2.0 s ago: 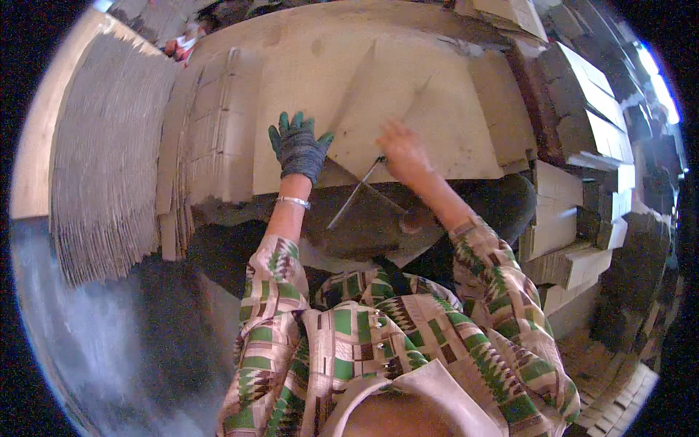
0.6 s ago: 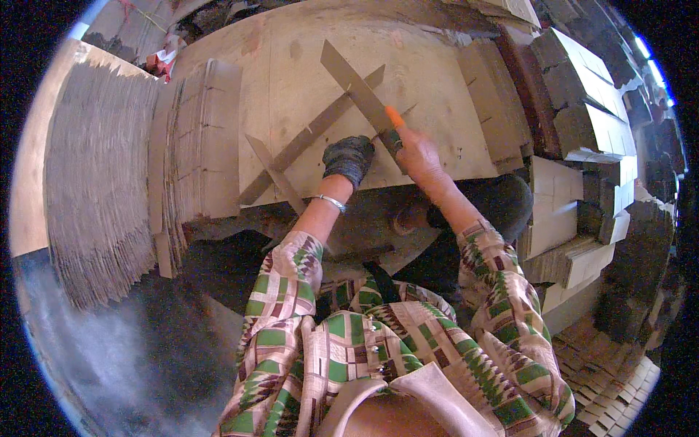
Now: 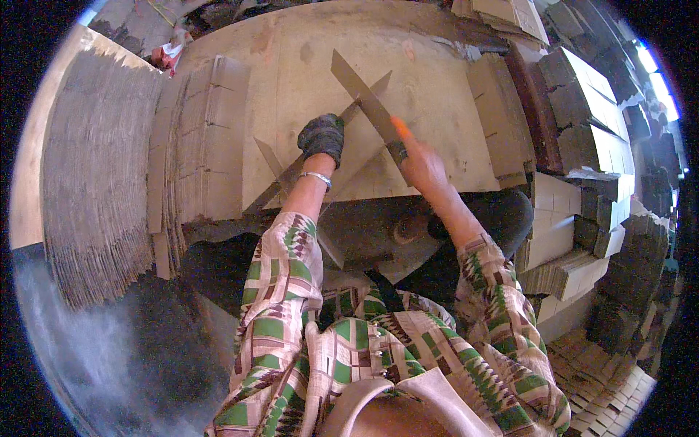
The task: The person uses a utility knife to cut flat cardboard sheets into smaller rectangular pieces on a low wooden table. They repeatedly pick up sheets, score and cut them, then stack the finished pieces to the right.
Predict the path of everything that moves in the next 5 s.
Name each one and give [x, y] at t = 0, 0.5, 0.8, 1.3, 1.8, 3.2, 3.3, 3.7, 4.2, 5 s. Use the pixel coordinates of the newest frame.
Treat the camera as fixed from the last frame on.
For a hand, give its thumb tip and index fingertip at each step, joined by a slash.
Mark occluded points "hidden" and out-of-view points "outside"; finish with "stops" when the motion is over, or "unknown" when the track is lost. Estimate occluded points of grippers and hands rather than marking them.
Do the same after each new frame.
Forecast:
long slotted cardboard strip: [315, 142] [314, 144] [312, 145] [318, 138] [318, 138] [318, 138] [318, 138] [319, 134] [276, 107] hidden
short slotted cardboard strip: [293, 199] [293, 199] [293, 199] [293, 199] [293, 199] [293, 199] [293, 199] [307, 206] hidden hidden
short slotted cardboard strip: hidden hidden hidden hidden [498, 109] [339, 139] [341, 142] [345, 151] hidden hidden
left hand: [337, 121]/[333, 126] [333, 122]/[332, 125] [335, 119]/[330, 122] [375, 162]/[367, 163] [356, 180]/[340, 159] [346, 179]/[344, 179] [346, 178]/[344, 178] [297, 154]/[267, 146] [274, 144]/[270, 145] [189, 168]/[165, 164]
right hand: [406, 154]/[397, 118] [408, 151]/[393, 118] [396, 146]/[382, 116] [405, 145]/[385, 113] [493, 132]/[498, 114] [379, 178]/[358, 142] [378, 181]/[356, 146] [417, 155]/[418, 123] [333, 158]/[326, 150] [432, 157]/[435, 135]

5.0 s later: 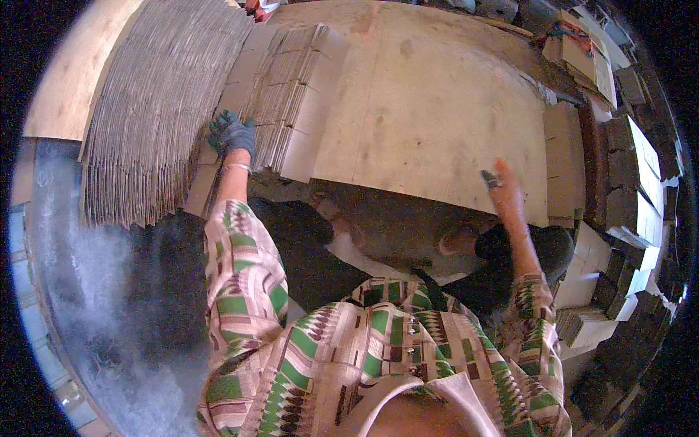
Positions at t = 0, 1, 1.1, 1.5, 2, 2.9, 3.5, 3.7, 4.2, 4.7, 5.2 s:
long slotted cardboard strip: hidden [428, 138] [432, 148] [442, 142] [433, 137] [438, 170] [425, 169] [433, 166] [430, 165] [458, 161] [458, 161]
short slotted cardboard strip: hidden [413, 128] [415, 140] [408, 137] [381, 114] [411, 175] [389, 191] [379, 177] stops
long slotted cardboard strip: hidden hidden hidden [303, 104] [316, 105] [419, 124] [435, 128] [429, 127] [429, 127] [413, 127] [402, 128]
short slotted cardboard strip: hidden hidden hidden hidden hidden hidden hidden [560, 157] [484, 108] [467, 111] [462, 123]
left hand: [252, 120]/[228, 110] [396, 167]/[397, 158] [399, 170]/[400, 161] [307, 143]/[280, 117] [329, 136]/[329, 131] [394, 132]/[384, 122] [390, 143]/[379, 121] [427, 156]/[415, 132] [438, 156]/[432, 155] [428, 119]/[418, 110] [414, 117]/[409, 120]
right hand: [491, 181]/[499, 162] [437, 179]/[435, 139] [436, 183]/[429, 145] [435, 159]/[434, 120] [419, 163]/[407, 119] [446, 176]/[438, 159] [528, 161]/[542, 141] [567, 181]/[575, 176] [488, 170]/[502, 126] [473, 175]/[481, 134] [471, 182]/[471, 136]

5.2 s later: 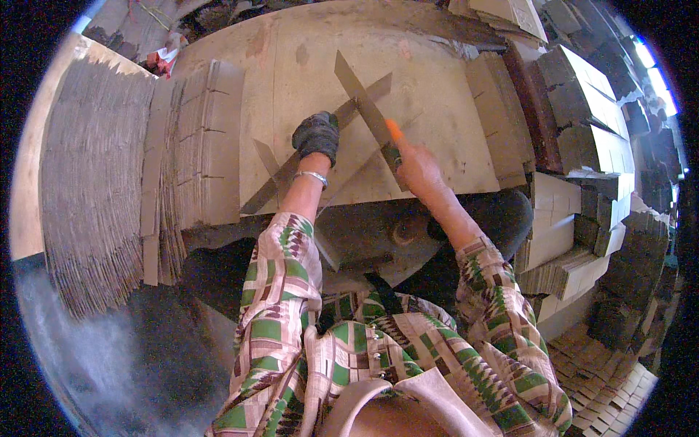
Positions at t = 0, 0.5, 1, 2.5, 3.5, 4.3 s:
long slotted cardboard strip: [360, 169] [360, 169] [360, 169] [350, 181] [350, 172] [353, 165]
short slotted cardboard strip: hidden hidden hidden [454, 84] [341, 128] [340, 132]
left hand: [331, 120]/[328, 123] [323, 120]/[322, 123] [326, 120]/[321, 124] [335, 186]/[321, 167] [345, 180]/[344, 179] [346, 179]/[343, 179]
right hand: [406, 166]/[391, 121] [398, 161]/[380, 121] [397, 156]/[383, 119] [470, 113]/[478, 88] [366, 164]/[352, 129] [373, 176]/[352, 137]

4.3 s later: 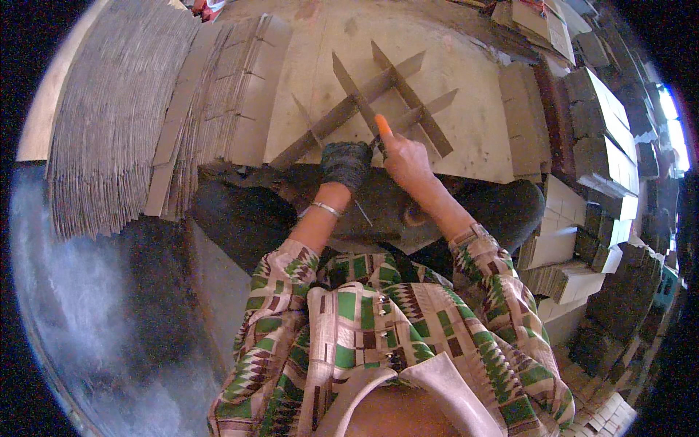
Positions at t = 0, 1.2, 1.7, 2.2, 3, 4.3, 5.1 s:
short slotted cardboard strip: [327, 153] [327, 153] [336, 178] hidden hidden hidden hidden
long slotted cardboard strip: [344, 110] [345, 111] [352, 113] [204, 56] hidden hidden hidden
short slotted cardboard strip: [366, 111] [361, 120] [373, 139] hidden hidden hidden hidden
bundle of cardboard strips: hidden hidden hidden hidden hidden [596, 263] [589, 276]
left hand: [365, 157]/[361, 157] [343, 109]/[336, 114] [335, 135]/[315, 132] [208, 66]/[202, 59] [172, 148]/[147, 141] [288, 124]/[280, 112] [290, 118]/[288, 105]
right hand: [393, 157]/[381, 114] [392, 176]/[384, 132] [431, 149]/[438, 125] [364, 135]/[366, 127] [428, 174]/[426, 153] [571, 229]/[562, 233] [585, 281]/[571, 270]

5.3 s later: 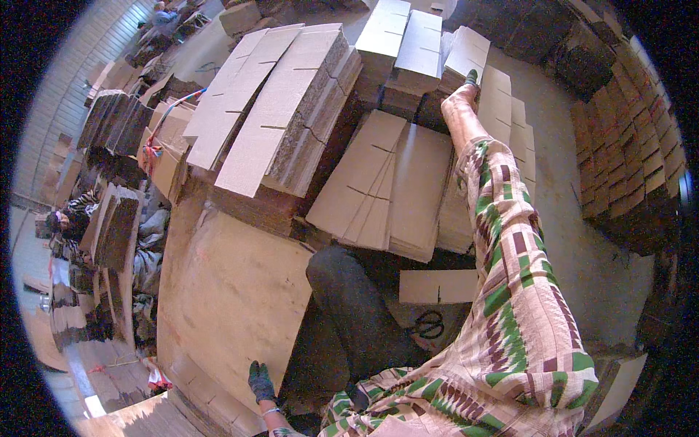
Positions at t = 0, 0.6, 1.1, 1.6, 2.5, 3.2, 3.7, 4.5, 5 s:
bundle of cardboard strips: [464, 59] [468, 59] [463, 57] [466, 42] [227, 254] [251, 205] stops
bundle of cardboard strips: [418, 52] [418, 52] [418, 52] [418, 52] [418, 52] [418, 52] [404, 42] [398, 35] [402, 31]
left hand: [265, 367]/[255, 361] [267, 360]/[261, 356] [265, 363]/[259, 360] [251, 351]/[244, 348] [230, 258]/[239, 253] [260, 235]/[258, 235] [269, 279]/[267, 271] [275, 281]/[267, 274] [276, 279]/[268, 271]
right hand: [465, 67]/[459, 85] [469, 61]/[464, 78] [463, 53]/[461, 70] [466, 46]/[468, 62] [275, 242]/[268, 253] [369, 126]/[359, 139] [399, 36]/[408, 55] [392, 31]/[398, 45] [399, 27]/[405, 40]

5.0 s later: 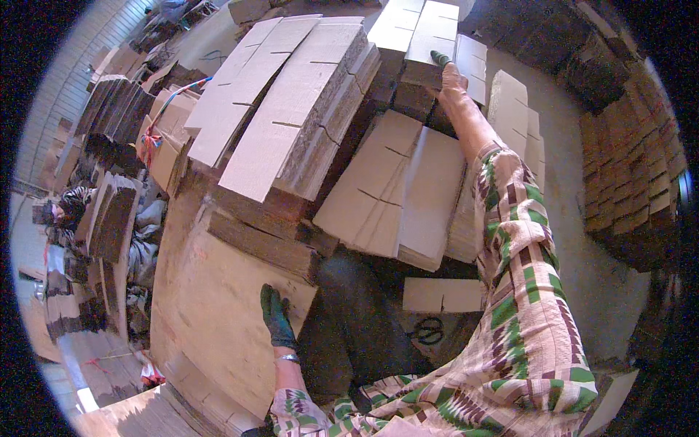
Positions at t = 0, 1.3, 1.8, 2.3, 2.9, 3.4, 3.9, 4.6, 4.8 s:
bundle of cardboard strips: [430, 44] [254, 282] [276, 255] [268, 253] [267, 234] [260, 255] [262, 246] stops
long slotted cardboard strip: hidden hidden hidden hidden hidden [219, 394] [217, 387] [261, 316] [264, 316]
short slotted cardboard strip: hidden hidden hidden hidden hidden hidden [268, 237] [244, 343] [249, 340]
left hand: [275, 296]/[267, 285] [232, 313]/[244, 293] [270, 279]/[275, 273] [280, 266]/[269, 267] [273, 311]/[261, 311] [262, 400]/[240, 414] [246, 404]/[243, 404] [281, 355]/[280, 348] [280, 352]/[280, 346]
right hand: [435, 52]/[438, 64] [291, 283]/[283, 297] [333, 271]/[326, 288] [311, 264]/[293, 238] [306, 258]/[277, 244] [286, 260]/[274, 251] [292, 237]/[279, 228] [291, 328]/[257, 333] [294, 326]/[259, 332]

